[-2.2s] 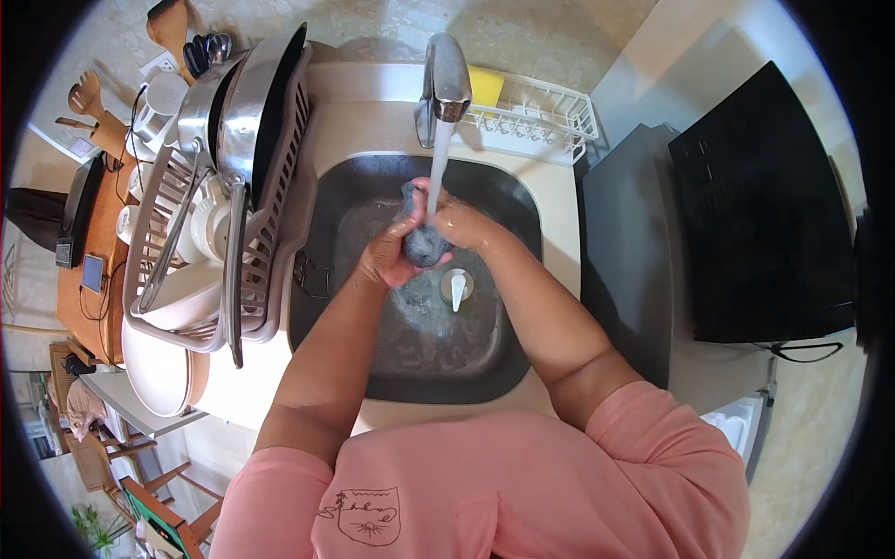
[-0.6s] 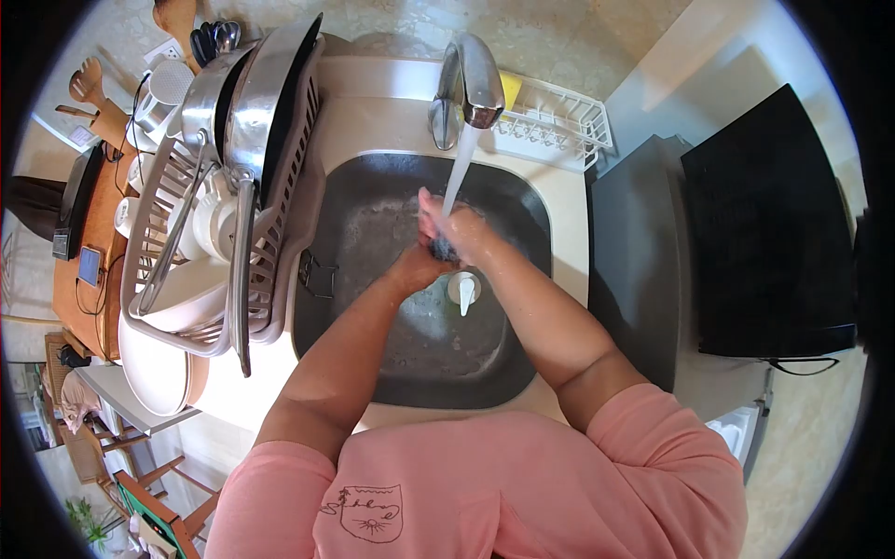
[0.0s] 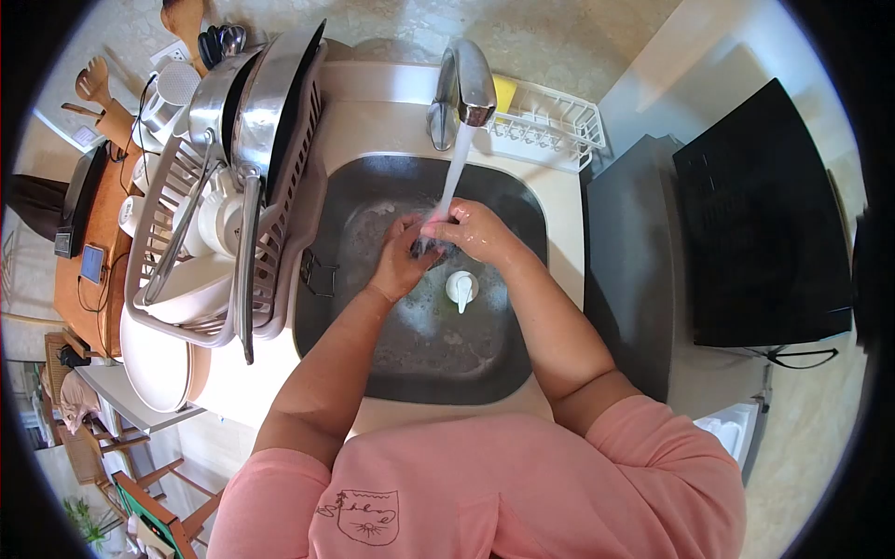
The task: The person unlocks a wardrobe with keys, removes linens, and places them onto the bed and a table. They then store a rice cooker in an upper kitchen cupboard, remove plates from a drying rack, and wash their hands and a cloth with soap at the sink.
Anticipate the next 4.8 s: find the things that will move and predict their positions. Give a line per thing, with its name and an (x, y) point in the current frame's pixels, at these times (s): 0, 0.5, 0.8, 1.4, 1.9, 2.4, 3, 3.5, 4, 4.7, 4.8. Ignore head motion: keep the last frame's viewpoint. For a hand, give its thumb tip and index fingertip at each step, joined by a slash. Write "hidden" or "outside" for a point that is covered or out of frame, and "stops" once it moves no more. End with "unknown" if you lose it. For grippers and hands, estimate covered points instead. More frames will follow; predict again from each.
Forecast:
blue-gray cloth: (427, 245) (449, 233) (443, 233) (430, 227) (445, 202) (423, 236) (439, 273) (453, 227) (423, 250) (436, 218) (443, 223)
left hand: (438, 245)/(430, 221) (440, 225)/(432, 229) (434, 177)/(432, 191) (437, 234)/(447, 242) (437, 205)/(439, 203) (411, 212)/(432, 211) (445, 213)/(442, 204) (447, 187)/(451, 201) (429, 226)/(448, 227) (442, 220)/(443, 225) (443, 215)/(444, 215)
right hand: (427, 233)/(428, 227) (431, 213)/(432, 203) (435, 215)/(436, 202) (433, 214)/(450, 209) (455, 201)/(438, 204) (417, 225)/(413, 213) (451, 189)/(434, 195) (444, 227)/(443, 213) (404, 239)/(412, 231) (437, 191)/(430, 194) (432, 214)/(425, 212)

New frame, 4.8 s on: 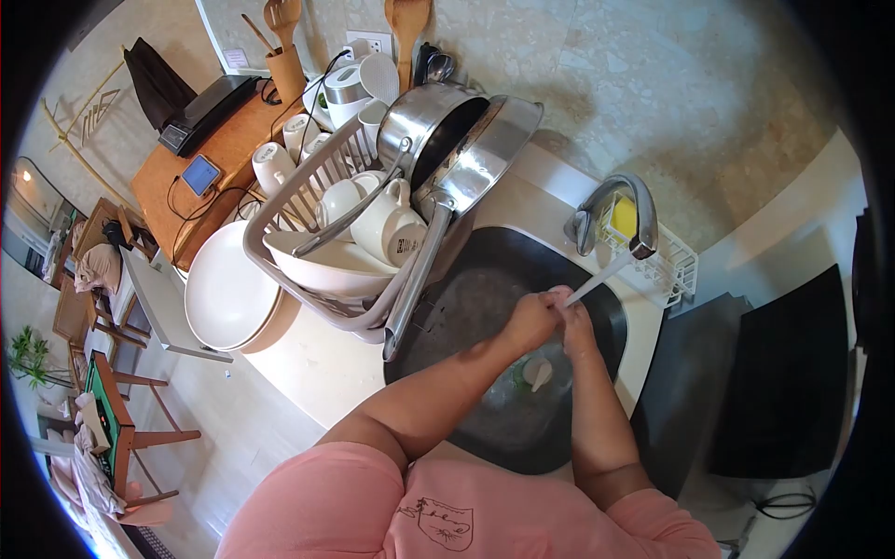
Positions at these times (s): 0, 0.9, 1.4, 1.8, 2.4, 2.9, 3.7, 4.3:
blue-gray cloth: (555, 313) (550, 331) (543, 324) (542, 325) (557, 321) (535, 321) (527, 329) (525, 337)
left hand: (561, 307)/(560, 307) (549, 313)/(561, 326) (537, 310)/(541, 314) (554, 324)/(558, 316) (560, 311)/(548, 297) (549, 280)/(530, 267) (532, 311)/(535, 327) (538, 319)/(542, 330)
right hand: (549, 302)/(541, 297) (552, 296)/(559, 304) (557, 297)/(568, 293) (552, 313)/(544, 307) (551, 327)/(551, 296) (536, 322)/(542, 307) (542, 311)/(534, 302) (547, 287)/(542, 299)

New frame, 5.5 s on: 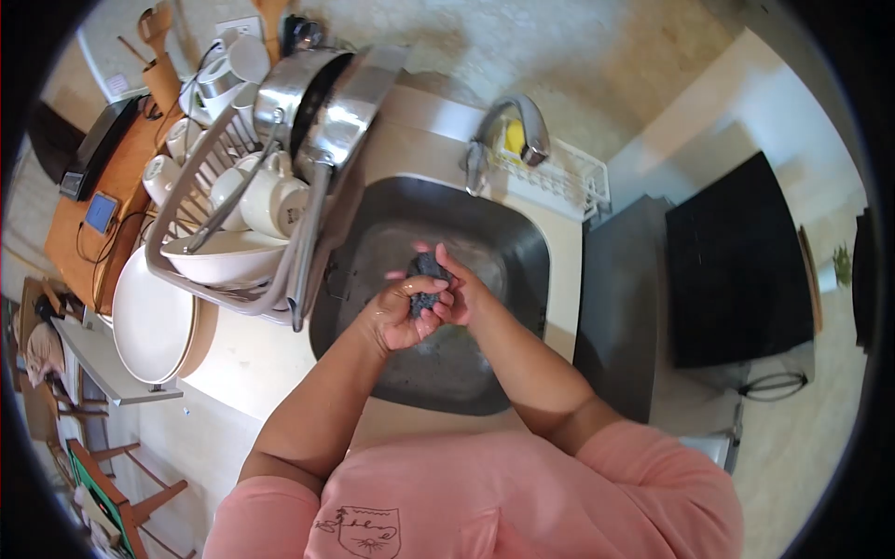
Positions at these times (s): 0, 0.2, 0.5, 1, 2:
blue-gray cloth: (425, 282) (431, 297) (434, 287) (435, 306) (325, 378)
left hand: (441, 284)/(453, 283) (435, 308)/(449, 307) (456, 321)/(452, 310) (436, 313)/(430, 301) (332, 415)/(307, 383)
right hand: (442, 249)/(411, 250) (430, 284)/(417, 267) (420, 275)/(403, 246) (431, 240)/(436, 270) (424, 348)/(415, 341)

